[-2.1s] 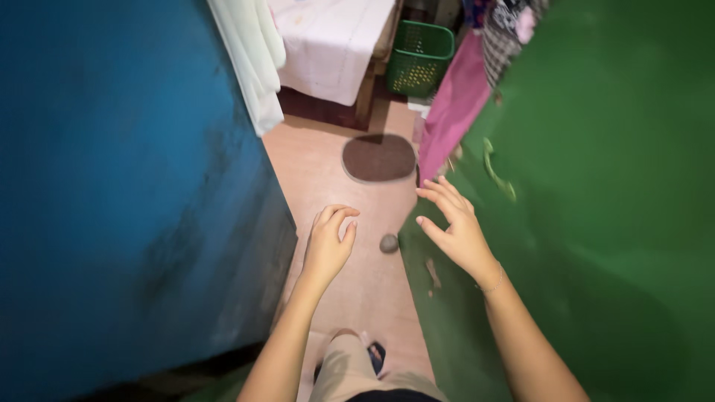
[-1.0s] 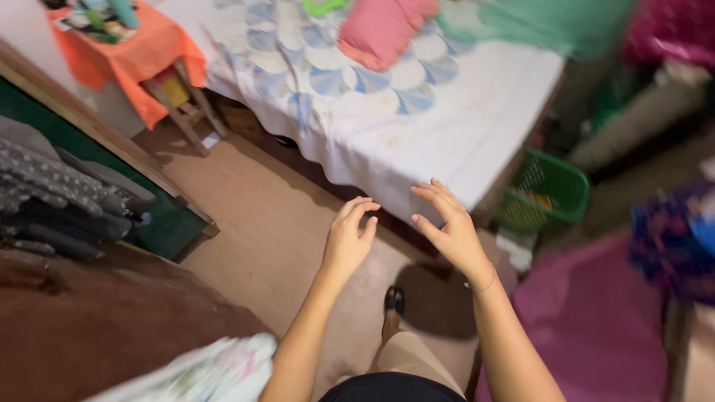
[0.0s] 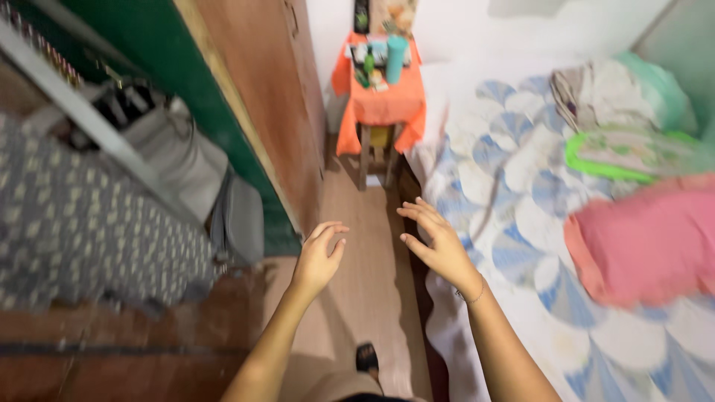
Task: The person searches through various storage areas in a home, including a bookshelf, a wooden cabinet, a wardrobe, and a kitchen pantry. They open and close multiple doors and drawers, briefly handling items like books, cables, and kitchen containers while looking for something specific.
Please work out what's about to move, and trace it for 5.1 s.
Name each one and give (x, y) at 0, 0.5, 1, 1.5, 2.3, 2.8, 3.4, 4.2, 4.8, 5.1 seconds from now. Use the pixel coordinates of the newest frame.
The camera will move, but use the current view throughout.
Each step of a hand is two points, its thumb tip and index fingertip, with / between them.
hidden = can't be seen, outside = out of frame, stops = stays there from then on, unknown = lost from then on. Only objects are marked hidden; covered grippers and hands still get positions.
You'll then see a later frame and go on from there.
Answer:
wide plywood cabinet door with latch: (257, 89) (257, 89) (257, 89) (257, 89) (257, 89) (257, 89) (257, 89) (257, 89) outside outside
plywood cabinet door with handle: (306, 73) (306, 73) (306, 73) (306, 73) (306, 73) (306, 73) outside outside outside outside
left hand: (342, 241)/(344, 231) (365, 80)/(365, 71) (364, 0)/outside outside outside outside outside outside outside outside
right hand: (405, 238)/(402, 213) (392, 70)/(387, 54) outside outside outside outside outside outside outside outside

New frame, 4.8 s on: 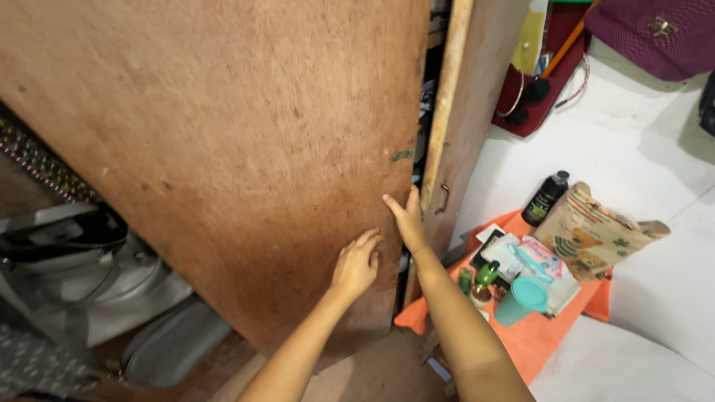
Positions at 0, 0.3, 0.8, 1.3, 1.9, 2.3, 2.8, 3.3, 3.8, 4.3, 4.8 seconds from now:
wide plywood cabinet door with latch: (268, 156) (276, 168) (253, 281) outside outside outside (158, 355) stops
left hand: (373, 254)/(382, 234) (381, 288)/(394, 261) outside outside outside unknown
right hand: (387, 196)/(404, 179) (403, 240)/(424, 226) outside outside outside unknown

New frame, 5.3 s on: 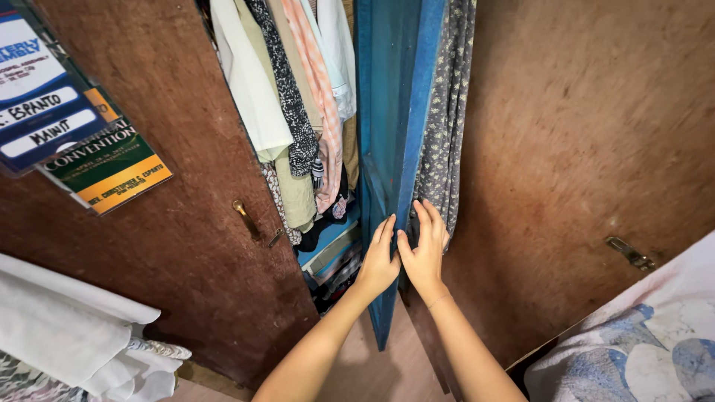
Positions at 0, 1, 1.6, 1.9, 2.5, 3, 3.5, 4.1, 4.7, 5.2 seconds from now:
brown and blue wardrobe door with floral dress: (408, 168) (366, 164) (366, 164) (366, 164) (366, 164) (366, 164) (366, 164) hidden hidden hidden
brown and blue wardrobe door with badges: (184, 223) (184, 223) (207, 226) (186, 285) outside outside outside stops
left hand: (400, 249)/(392, 214) (321, 249)/(304, 221) (288, 278)/(275, 276) (268, 373)/(243, 367) outside outside outside outside outside outside
right hand: (400, 232)/(418, 203) (350, 249)/(352, 219) (301, 266)/(305, 233) (292, 375)/(281, 334) outside outside outside outside outside outside

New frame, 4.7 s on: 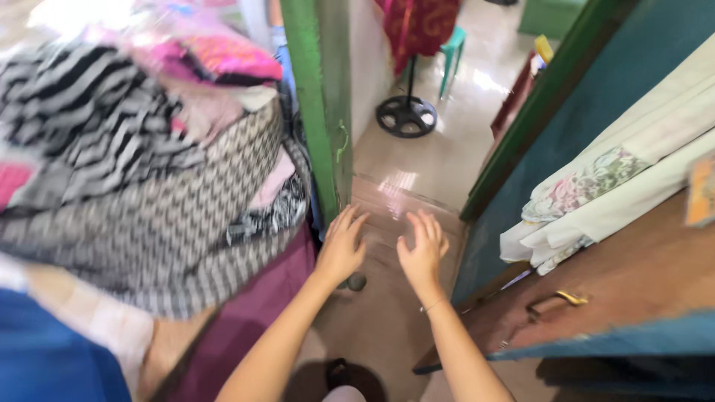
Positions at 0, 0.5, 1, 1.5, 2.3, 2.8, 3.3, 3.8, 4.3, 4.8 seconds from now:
left hand: (362, 241)/(365, 215) (411, 196)/(416, 174) (431, 129)/(433, 114) (446, 102)/(450, 87) (460, 47)/(466, 34) (502, 27)/(509, 16) (545, 13)/(553, 5) outside outside outside
right hand: (400, 242)/(411, 218) (446, 202)/(465, 179) (463, 131)/(479, 113) (485, 99)/(496, 82) (491, 58)/(503, 44) (527, 27)/(540, 14) (557, 24)/(571, 12) (575, 21)/(592, 13) outside outside

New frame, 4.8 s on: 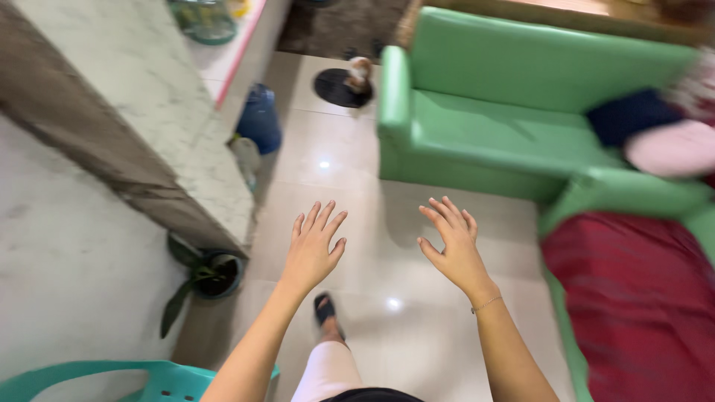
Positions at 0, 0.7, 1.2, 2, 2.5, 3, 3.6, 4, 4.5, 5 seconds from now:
left hand: (342, 241)/(345, 213) (304, 115)/(305, 96) (319, 36)/(318, 19) outside outside outside outside outside outside outside
right hand: (421, 240)/(421, 211) (361, 106)/(361, 85) (367, 29)/(364, 11) outside outside outside outside outside outside outside

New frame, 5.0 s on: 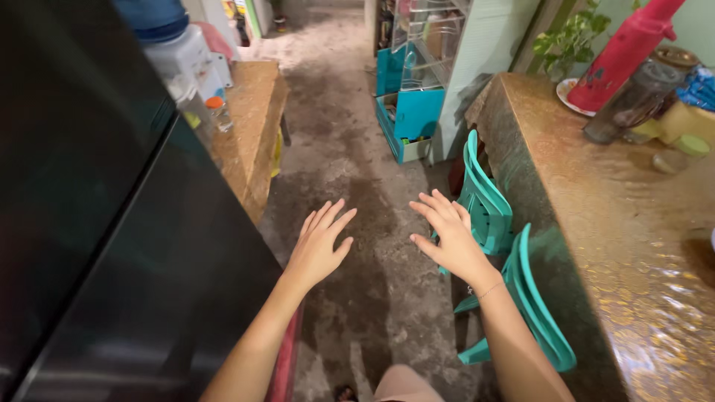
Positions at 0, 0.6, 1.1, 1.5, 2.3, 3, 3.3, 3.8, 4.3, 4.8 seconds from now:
left hand: (349, 242)/(353, 211) (362, 137)/(367, 115) (363, 85)/(369, 68) (363, 48)/(375, 33) outside outside outside outside outside outside
right hand: (414, 241)/(413, 207) (407, 136)/(411, 112) (397, 83)/(401, 63) (396, 53)/(407, 33) outside outside outside outside outside outside

